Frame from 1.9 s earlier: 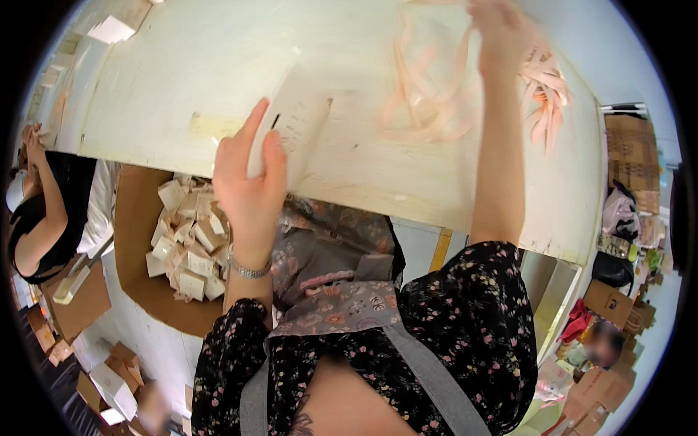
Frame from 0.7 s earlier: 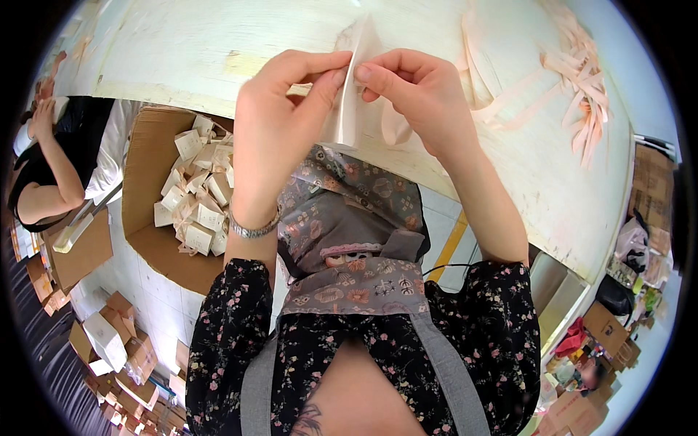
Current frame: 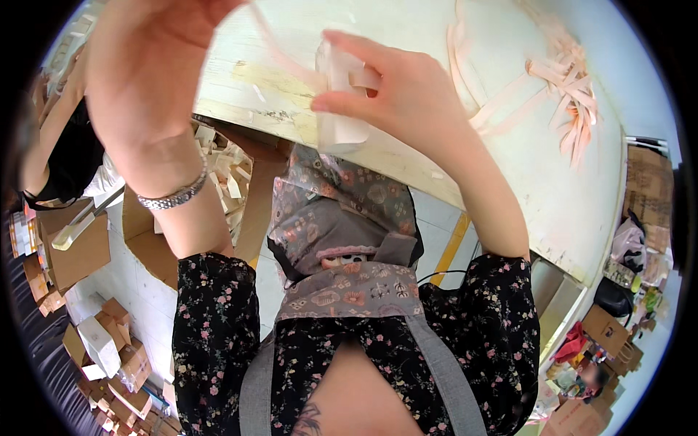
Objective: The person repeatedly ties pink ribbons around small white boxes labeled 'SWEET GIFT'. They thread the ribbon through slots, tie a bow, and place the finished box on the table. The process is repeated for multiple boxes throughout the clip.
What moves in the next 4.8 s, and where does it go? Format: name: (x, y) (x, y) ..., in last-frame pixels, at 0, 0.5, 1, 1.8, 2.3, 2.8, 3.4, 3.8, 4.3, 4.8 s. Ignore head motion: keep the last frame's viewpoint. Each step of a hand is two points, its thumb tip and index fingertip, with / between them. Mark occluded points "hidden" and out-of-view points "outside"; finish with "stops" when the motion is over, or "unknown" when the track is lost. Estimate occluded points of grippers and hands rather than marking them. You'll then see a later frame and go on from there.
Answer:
small white gift box: (341, 96) (352, 116) (374, 96) (331, 83) (388, 79) (390, 75) (412, 91) (445, 105) (399, 77) (371, 100)
single pink ribbon: (300, 68) (388, 45) (391, 30) (303, 101) (383, 56) (407, 65) (435, 78) (453, 87) (389, 56) (373, 84)
bunch of pink ribbons: (569, 87) (569, 87) (569, 87) (569, 87) (573, 62) outside outside (176, 27) stops
left hand: outside (385, 100)/(358, 17) (363, 41)/(382, 53) (314, 74)/(322, 55) (346, 111)/(353, 108) (421, 139)/(426, 138) (438, 163)/(466, 134) (430, 136)/(436, 132) (325, 52)/outside (313, 91)/(305, 43)
right hand: (324, 97)/(332, 41) outside outside/(395, 15) (389, 10)/(398, 13) (566, 82)/(574, 79) unknown

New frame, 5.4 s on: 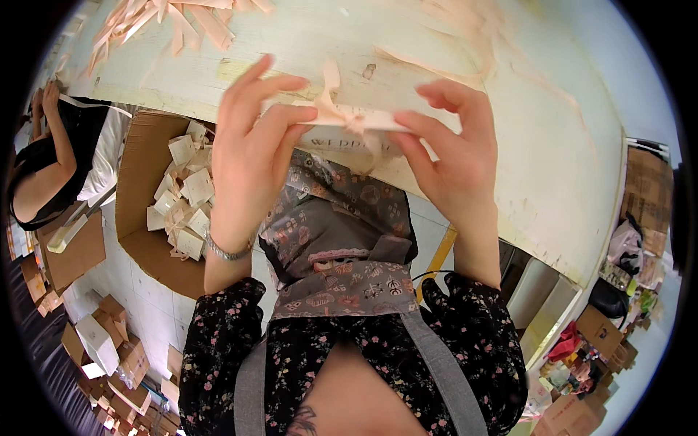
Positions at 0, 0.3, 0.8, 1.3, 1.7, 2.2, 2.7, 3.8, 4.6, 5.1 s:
small white gift box: (349, 131) (345, 124) (355, 116) (352, 116) (346, 113) (337, 110) (326, 101) (366, 118) (396, 94) (365, 102)
single pink ribbon: (349, 118) (359, 104) (357, 90) (350, 88) (351, 88) (344, 93) (344, 104) (369, 96) (393, 77) (374, 61)
left hand: (301, 119)/(304, 109) (315, 101)/(317, 99) (338, 105)/(339, 84) (320, 55)/(300, 55) (292, 44)/(275, 51) (306, 180)/(305, 174) (339, 130)/(331, 119) (344, 82)/(327, 61) (371, 70)/(380, 54) (350, 67)/(368, 44)
right hand: (395, 133)/(401, 111) (373, 120)/(383, 113) (366, 108)/(382, 102) (373, 110)/(387, 110) (375, 113)/(387, 114) (362, 121)/(376, 104) (355, 94)/(357, 91) (401, 124)/(410, 114) (393, 164)/(399, 143) (382, 67)/(389, 56)

